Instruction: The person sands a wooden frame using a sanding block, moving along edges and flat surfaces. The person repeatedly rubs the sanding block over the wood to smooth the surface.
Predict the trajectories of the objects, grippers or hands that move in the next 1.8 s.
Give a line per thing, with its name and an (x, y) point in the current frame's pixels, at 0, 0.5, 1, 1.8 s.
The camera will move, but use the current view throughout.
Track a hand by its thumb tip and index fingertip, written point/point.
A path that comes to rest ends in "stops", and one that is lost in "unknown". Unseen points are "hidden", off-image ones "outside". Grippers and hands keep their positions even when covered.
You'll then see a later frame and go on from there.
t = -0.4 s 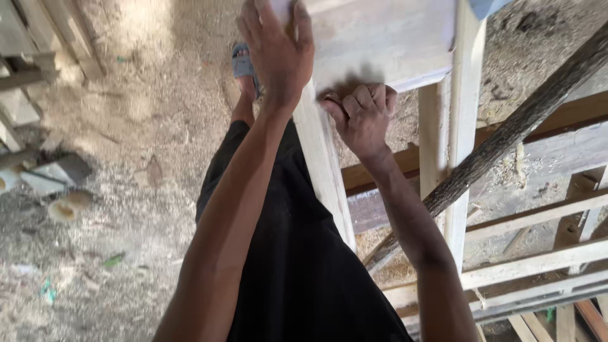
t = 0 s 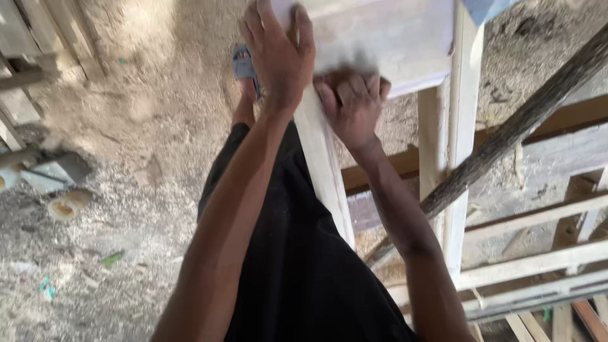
small dark sanding block: (333, 80) (339, 99) (340, 94) (340, 108)
right hand: (319, 89)/(336, 95) (322, 97)/(338, 109) (322, 100)/(336, 114) (324, 107)/(344, 115)

